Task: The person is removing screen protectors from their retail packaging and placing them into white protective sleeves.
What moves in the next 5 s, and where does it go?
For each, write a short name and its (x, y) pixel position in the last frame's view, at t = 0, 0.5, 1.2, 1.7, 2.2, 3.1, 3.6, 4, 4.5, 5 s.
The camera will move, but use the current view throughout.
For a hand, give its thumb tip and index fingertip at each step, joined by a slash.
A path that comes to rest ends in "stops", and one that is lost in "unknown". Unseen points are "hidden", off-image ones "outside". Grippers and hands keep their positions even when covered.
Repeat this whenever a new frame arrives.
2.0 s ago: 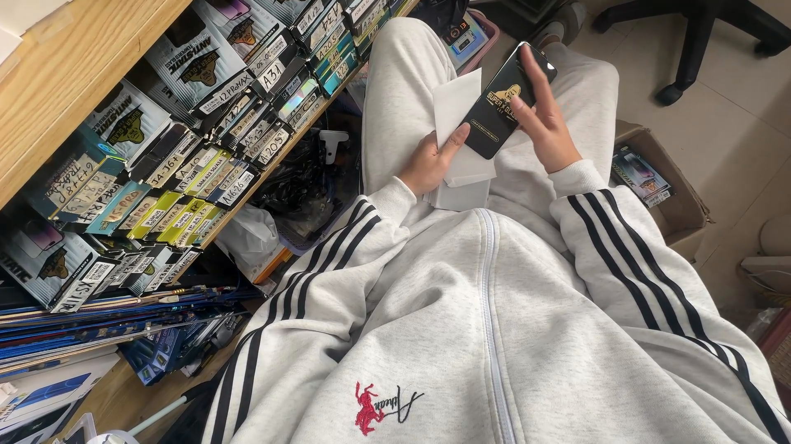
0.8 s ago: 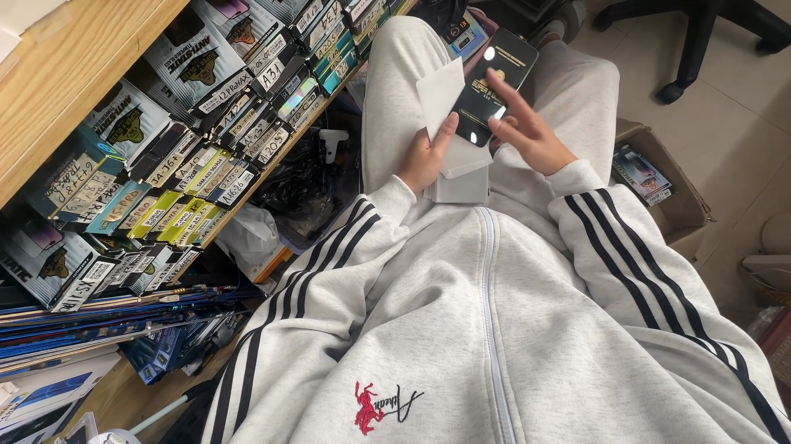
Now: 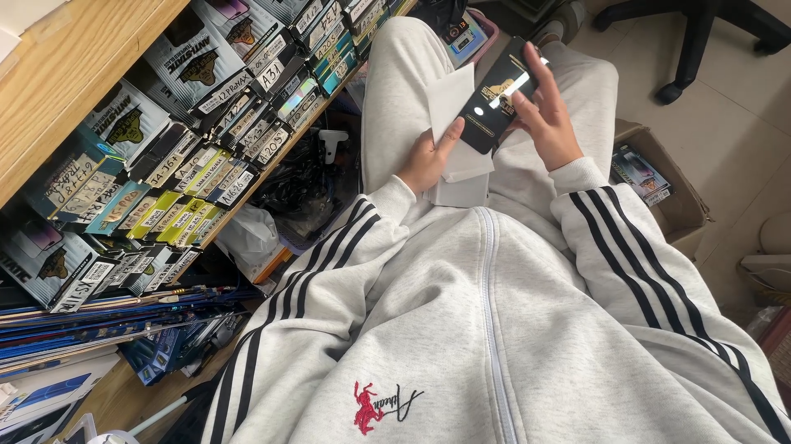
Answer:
black screen protector with gold logo: (501, 95) (499, 93) (506, 98) (507, 101) (546, 76) (569, 62) (539, 80) (570, 64) (559, 71) (547, 74)
white protective sleeve: (452, 116) (453, 116) (452, 115) (448, 119) (465, 144) (475, 155) stops
stack of white sleeves: (461, 189) (462, 189) (461, 189) (462, 191) (455, 156) (454, 138) stops
left hand: (458, 126)/(465, 140) (456, 126)/(464, 145) (467, 125)/(463, 155) (471, 123)/(469, 142) (464, 131)/(464, 141) (476, 146)/(476, 149) (475, 143)/(476, 145) (480, 150)/(476, 139) stops
right hand: (514, 99)/(528, 48) (481, 134)/(476, 90) (528, 80)/(585, 30) (491, 124)/(493, 110) (536, 89)/(534, 79) (554, 78)/(553, 69) (524, 101)/(526, 86) (557, 82)/(558, 71) (544, 86)/(543, 74) (534, 92)/(535, 79)

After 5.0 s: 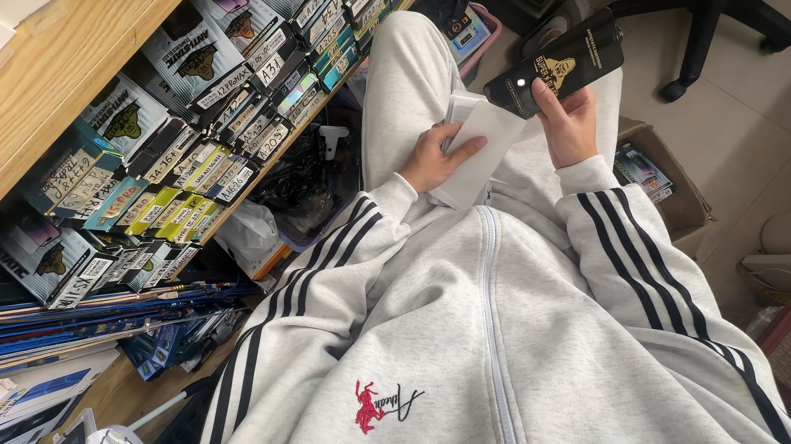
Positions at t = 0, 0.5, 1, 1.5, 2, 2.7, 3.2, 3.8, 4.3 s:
black screen protector with gold logo: (554, 69) (574, 60) (566, 65) (545, 75) (554, 72) (525, 90) (506, 106) (488, 105) (502, 87)
white protective sleeve: (477, 154) (475, 156) (476, 156) (471, 158) (470, 160) (472, 158) (471, 157) (471, 154) (480, 136)
stack of white sleeves: (456, 128) (457, 126) (456, 126) (454, 123) (456, 124) (456, 122) (456, 123) (453, 122) (456, 146)
left hand: (482, 145)/(481, 135) (484, 151)/(476, 137) (484, 150)/(477, 142) (472, 132)/(477, 133) (481, 144)/(475, 139) (481, 134)/(474, 154) (476, 135)/(477, 139) (472, 130)/(477, 132) (474, 135)/(477, 129)
right hand: (540, 87)/(540, 74) (561, 75)/(562, 66) (550, 80)/(550, 67) (530, 93)/(532, 80) (538, 88)/(536, 77) (510, 111)/(513, 96) (531, 86)/(540, 55) (505, 111)/(499, 100) (502, 110)/(512, 78)

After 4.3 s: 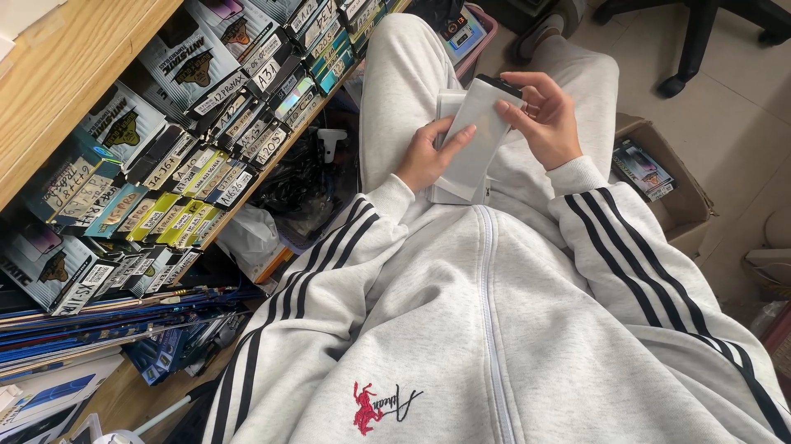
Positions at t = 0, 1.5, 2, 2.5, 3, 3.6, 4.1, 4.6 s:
white protective sleeve: (476, 136) (634, 211) (599, 238) hidden hidden hidden hidden hidden
stack of white sleeves: (452, 146) (467, 154) (467, 153) (465, 153) (466, 149) (481, 147) (512, 157) (516, 159)
white protective sleeve: hidden hidden hidden hidden (469, 149) (483, 147) (515, 157) (518, 159)
left hand: (470, 134)/(473, 128) (464, 131)/(476, 138) (466, 133)/(477, 138) (462, 144)/(474, 130) (470, 135)/(466, 96) (491, 138)/(476, 94) (518, 159)/(512, 129) (523, 161)/(517, 129)
right hand: (497, 109)/(507, 77) (643, 204)/(650, 208) (629, 239)/(634, 245) (645, 82)/(636, 78) (494, 104)/(492, 93) (509, 92)/(509, 89) (527, 104)/(533, 103) (542, 105)/(545, 100)

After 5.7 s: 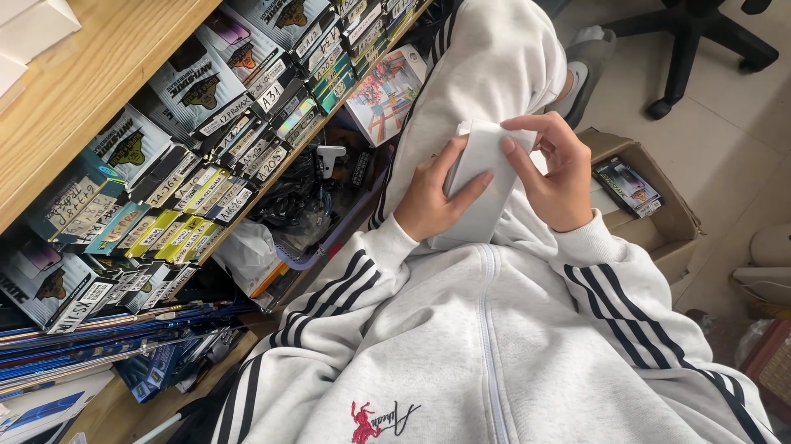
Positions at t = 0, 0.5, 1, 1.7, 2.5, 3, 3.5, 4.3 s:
black screen protector with gold logo: hidden hidden hidden hidden hidden hidden (487, 122) (620, 57)
stack of white sleeves: (480, 183) (479, 184) (475, 184) (472, 184) (466, 182) (464, 176) (453, 179) (449, 171)
left hand: (493, 179)/(484, 148) (494, 182)/(487, 147) (490, 183)/(483, 147) (487, 184)/(481, 150) (484, 191)/(486, 153) (481, 190)/(484, 161) (481, 194)/(482, 168) (470, 180)/(466, 169)
right hand: (504, 139)/(505, 121) (508, 134)/(516, 129) (505, 136)/(513, 130) (505, 139)/(505, 132) (507, 143)/(523, 149) (522, 125)/(525, 123) (504, 120)/(510, 121) (658, 57)/(649, 42)

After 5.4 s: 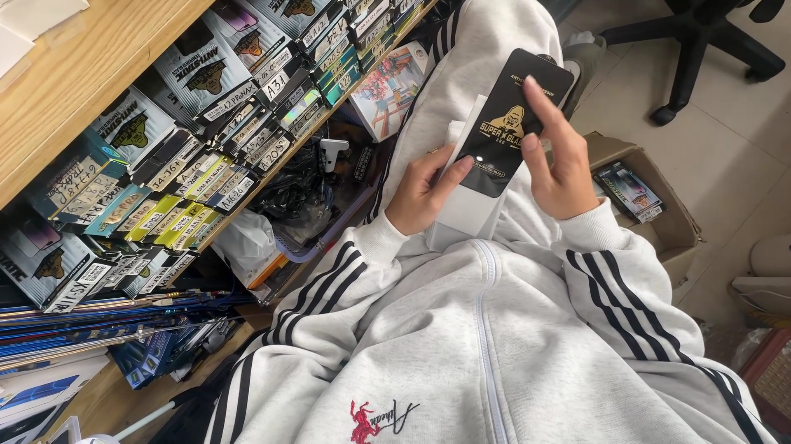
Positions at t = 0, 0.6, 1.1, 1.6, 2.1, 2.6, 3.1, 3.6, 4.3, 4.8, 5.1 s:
left hand: (471, 163)/(470, 183) (467, 162)/(474, 175) (465, 159)/(475, 165) (466, 160)/(473, 171) (472, 160)/(470, 181) (470, 167)/(472, 178) (470, 161)/(467, 184) (466, 158)/(468, 177) (467, 158)/(468, 179) (466, 160)/(465, 182) (464, 159)/(472, 172)
right hand: (528, 137)/(527, 85) (530, 142)/(518, 93) (515, 154)/(487, 127) (505, 165)/(476, 136) (529, 129)/(507, 86) (546, 116)/(540, 68) (512, 179)/(489, 140) (508, 189)/(489, 147) (538, 163)/(522, 121) (560, 129)/(610, 73) (515, 159)/(510, 108)

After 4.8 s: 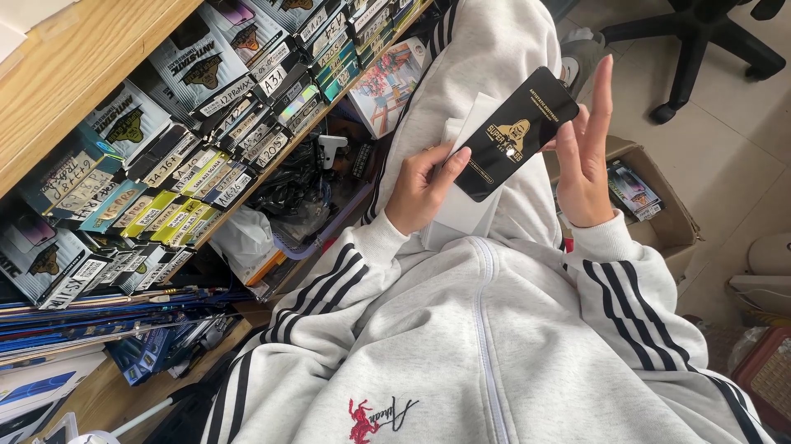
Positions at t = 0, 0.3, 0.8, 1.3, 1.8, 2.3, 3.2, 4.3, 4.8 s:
black screen protector with gold logo: (513, 134) (512, 131) (510, 131) (510, 130) (506, 139) (559, 107) (550, 112) (522, 130) (536, 120)
stack of white sleeves: (451, 215) (451, 214) (449, 224) (451, 223) (450, 209) (453, 179) (454, 167) stops
white protective sleeve: (470, 180) (469, 180) (467, 162) (469, 165) (466, 179) (475, 179) (481, 188) (482, 191) (489, 184)
left hand: (467, 157)/(466, 179) (466, 156)/(473, 170) (456, 150)/(467, 166) (460, 153)/(463, 178) (468, 162)/(468, 177) (475, 163)/(465, 184) (478, 173)/(476, 168) stops
right hand: (562, 126)/(613, 70) (517, 156)/(512, 105) (497, 207)/(471, 184) (520, 180)/(532, 106) (524, 151)/(525, 129) (585, 119)/(593, 104) (573, 131)/(583, 113) (512, 164)/(549, 92) (530, 142)/(559, 91)

